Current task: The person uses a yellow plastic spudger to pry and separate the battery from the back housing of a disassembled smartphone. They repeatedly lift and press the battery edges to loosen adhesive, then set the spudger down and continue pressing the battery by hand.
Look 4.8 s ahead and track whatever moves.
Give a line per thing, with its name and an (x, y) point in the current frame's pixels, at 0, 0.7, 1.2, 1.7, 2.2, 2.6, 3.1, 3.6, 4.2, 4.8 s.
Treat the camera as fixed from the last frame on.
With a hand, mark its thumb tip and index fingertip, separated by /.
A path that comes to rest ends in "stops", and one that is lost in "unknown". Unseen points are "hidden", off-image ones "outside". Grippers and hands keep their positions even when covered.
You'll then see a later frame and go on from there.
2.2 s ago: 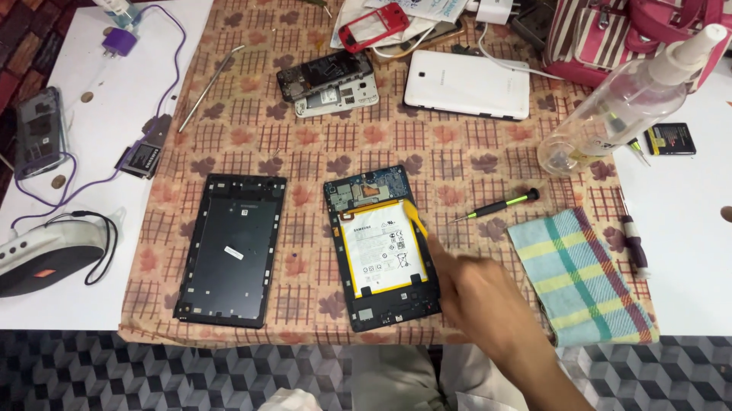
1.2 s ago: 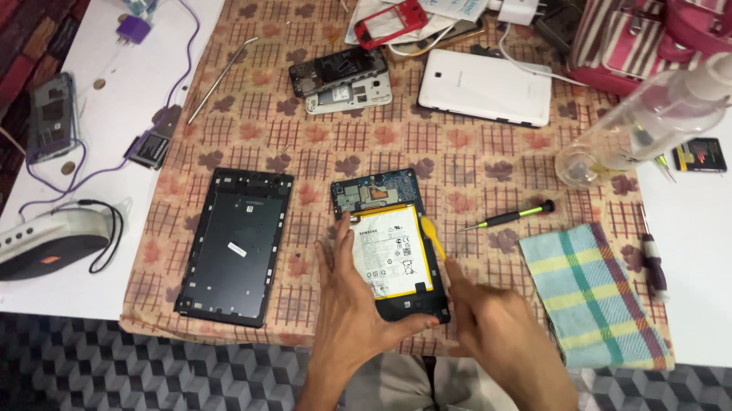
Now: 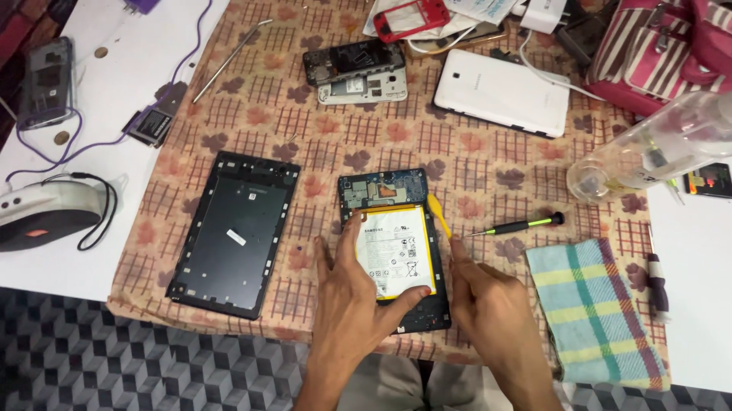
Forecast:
yellow plastic spudger with purple grip: (445, 224) (443, 240) (433, 239) (432, 225) (438, 247) (433, 227) (439, 235) (442, 242) (461, 322) (484, 329)
left hand: (427, 292)/(349, 216) (417, 279)/(351, 214) (415, 279)/(358, 221) (411, 274)/(358, 219) (410, 276)/(357, 217) (410, 275)/(359, 218) (409, 275)/(360, 217) (409, 274)/(360, 216) (410, 277)/(362, 219) (402, 279)/(365, 220)
right hand: (461, 276)/(456, 239) (457, 296)/(452, 250) (458, 303)/(444, 252) (451, 288)/(444, 258) (458, 298)/(446, 255) (457, 295)/(447, 245) (462, 305)/(451, 260) (468, 300)/(457, 257) (480, 370)/(472, 342) (495, 374)/(504, 336)

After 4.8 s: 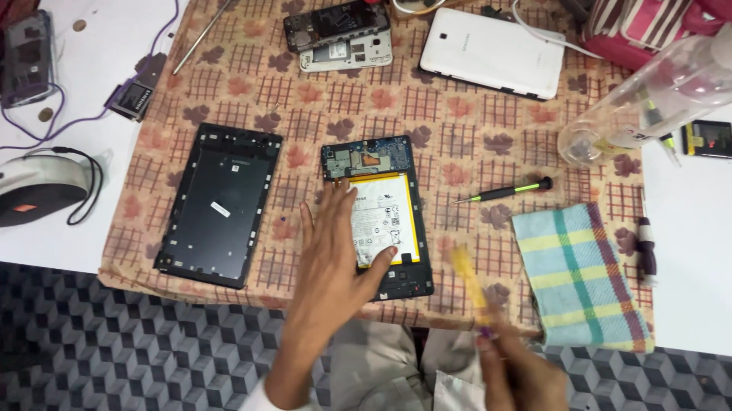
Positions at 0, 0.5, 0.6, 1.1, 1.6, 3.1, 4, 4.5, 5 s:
yellow plastic spudger with purple grip: (476, 295) (478, 274) (479, 259) (511, 259) (500, 242) (416, 311) (431, 333) (403, 294) (366, 259)
opened tablet with yellow-edged white battery: (376, 217) (385, 220) (387, 220) (383, 218) (384, 207) (372, 203) (378, 205) (371, 201) (343, 200)
left hand: (390, 245)/(351, 186) (373, 217)/(342, 146) (372, 241)/(340, 144) (350, 274)/(334, 144) (380, 267)/(311, 174) (386, 326)/(349, 222) (385, 328)/(353, 230) (383, 324)/(338, 218) (358, 319)/(274, 188)
right hand: (486, 338)/(496, 300) (446, 305)/(483, 296) (449, 301)/(482, 290) (470, 292)/(493, 280) (497, 283)/(508, 250) (436, 357)/(435, 330) (443, 363)/(437, 334) (427, 334)/(423, 311) (387, 297)/(378, 267)

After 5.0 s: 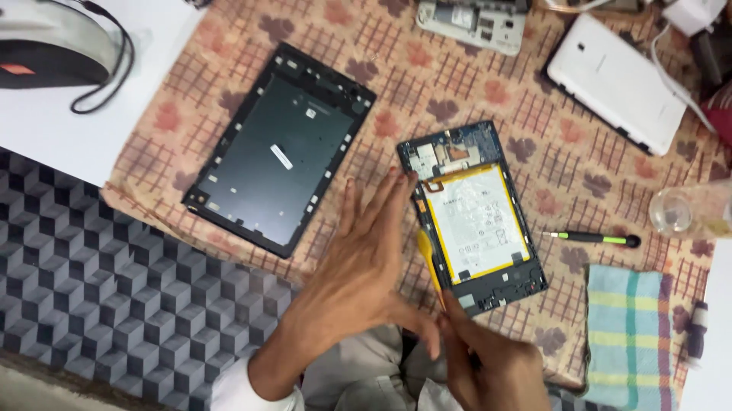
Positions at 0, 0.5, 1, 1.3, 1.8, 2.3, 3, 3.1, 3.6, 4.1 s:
yellow plastic spudger with purple grip: (435, 274) (432, 246) (419, 217) (416, 211) (417, 223) (416, 215) (426, 214) (436, 224) (433, 210) (437, 220)
left hand: (439, 349)/(390, 175) (429, 298)/(380, 140) (430, 293)/(381, 141) (431, 297)/(383, 145) (435, 292)/(381, 142) (435, 289)/(384, 145) (436, 286)/(388, 146) (437, 274)/(388, 145) (435, 243)/(391, 147) (434, 269)/(388, 151)
right hand: (449, 322)/(448, 288) (443, 293)/(444, 264) (440, 283)/(433, 245) (440, 300)/(429, 249) (442, 286)/(432, 246) (435, 286)/(428, 235) (447, 270)/(445, 243) (450, 266)/(447, 239) (450, 263)/(450, 239) (453, 264)/(450, 233)

